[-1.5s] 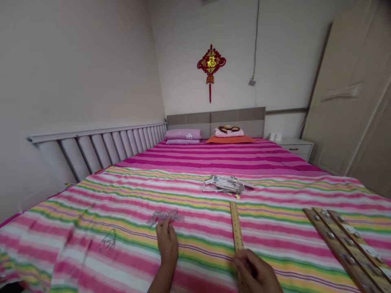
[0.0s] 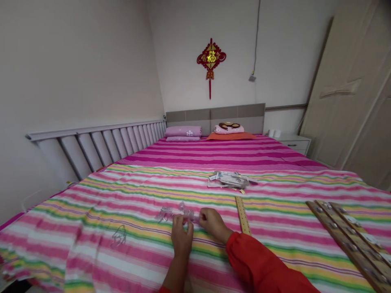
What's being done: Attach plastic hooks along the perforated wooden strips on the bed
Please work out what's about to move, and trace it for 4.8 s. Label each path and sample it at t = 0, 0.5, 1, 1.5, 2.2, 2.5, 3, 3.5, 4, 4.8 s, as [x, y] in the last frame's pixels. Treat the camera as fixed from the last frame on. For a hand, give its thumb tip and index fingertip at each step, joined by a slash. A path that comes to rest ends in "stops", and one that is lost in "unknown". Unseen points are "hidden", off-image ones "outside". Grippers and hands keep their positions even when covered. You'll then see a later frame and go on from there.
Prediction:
clear plastic adhesive hook: [194, 216] [198, 222] [211, 223] [249, 242] outside outside outside outside outside outside
clear plastic adhesive hook: hidden hidden [195, 220] [202, 222] [206, 225] stops
left hand: [187, 220]/[188, 218] [188, 222]/[189, 225] [195, 222]/[195, 227] [201, 229]/[205, 222] outside outside outside outside outside outside
right hand: [203, 220]/[201, 223] [208, 224]/[206, 228] [218, 225]/[220, 227] [257, 247]/[257, 251] outside outside outside outside outside outside

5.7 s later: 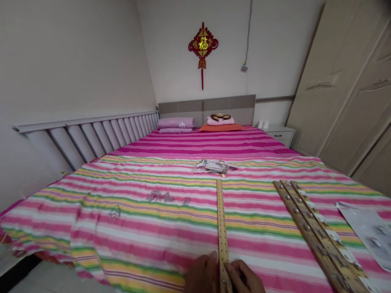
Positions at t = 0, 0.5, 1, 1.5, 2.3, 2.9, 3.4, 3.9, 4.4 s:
clear plastic adhesive hook: [186, 200] [185, 200] [196, 209] [218, 247] [229, 261] [230, 257] [225, 248] stops

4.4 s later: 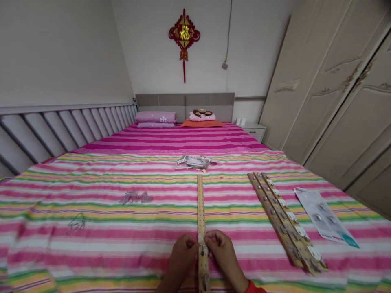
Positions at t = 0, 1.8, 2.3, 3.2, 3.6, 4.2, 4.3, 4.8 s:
clear plastic adhesive hook: [147, 198] [147, 199] [160, 212] [176, 224] [188, 214] [194, 223] [194, 225] [196, 228]
clear plastic adhesive hook: hidden [145, 199] [157, 214] [171, 225] [166, 219] [162, 216] stops
left hand: [198, 243]/[195, 247] [149, 202]/[153, 201] [152, 216]/[152, 216] [167, 223]/[166, 223] [161, 220]/[161, 220] [162, 221]/[163, 215] [162, 220]/[162, 216] [187, 233]/[189, 226]

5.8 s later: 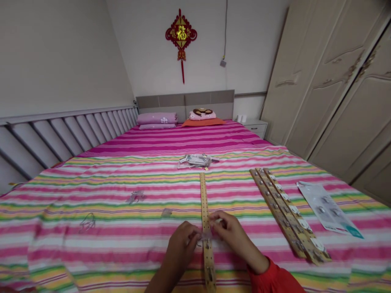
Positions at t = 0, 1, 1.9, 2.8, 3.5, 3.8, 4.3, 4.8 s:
clear plastic adhesive hook: [206, 234] [206, 217] [205, 220] stops
clear plastic adhesive hook: [167, 212] [167, 212] [167, 212] [166, 214] [178, 214] [197, 218] [209, 210] [205, 203]
left hand: [200, 232]/[201, 236] [204, 218]/[203, 220] [203, 220]/[201, 220] [174, 219]/[174, 214] [176, 217]/[173, 216] [195, 220]/[190, 219] [206, 206]/[203, 204] [204, 201]/[201, 201]
right hand: [211, 222]/[211, 223] [209, 214]/[214, 221] [208, 213]/[213, 222] [211, 209]/[217, 220] [210, 217]/[213, 224] [211, 218]/[210, 221] [212, 207]/[213, 211] [207, 200]/[210, 204]

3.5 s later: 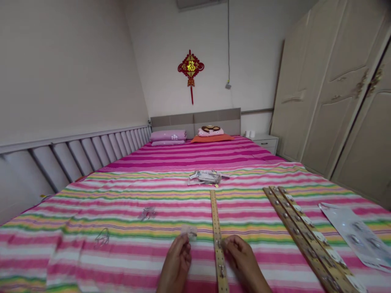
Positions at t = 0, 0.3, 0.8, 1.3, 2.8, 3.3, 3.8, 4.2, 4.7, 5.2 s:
clear plastic adhesive hook: [189, 234] [210, 238] [222, 231] [217, 223] [216, 227] stops
clear plastic adhesive hook: hidden hidden hidden hidden hidden [145, 216] [144, 215] [158, 218] [188, 218] [212, 219]
left hand: [188, 236]/[184, 235] [208, 240]/[202, 239] [219, 226]/[215, 224] [216, 221]/[213, 221] [213, 224]/[210, 223] [169, 215]/[168, 215] [143, 220]/[143, 220] [156, 224]/[155, 225] [188, 222]/[187, 219] [210, 225]/[209, 223]
right hand: [223, 238]/[226, 247] [224, 239]/[223, 243] [225, 227]/[226, 232] [220, 220]/[222, 224] [218, 220]/[222, 225] [224, 219]/[225, 229] [223, 219]/[225, 229] [224, 218]/[226, 228] [225, 219]/[225, 230] [218, 222]/[217, 223]

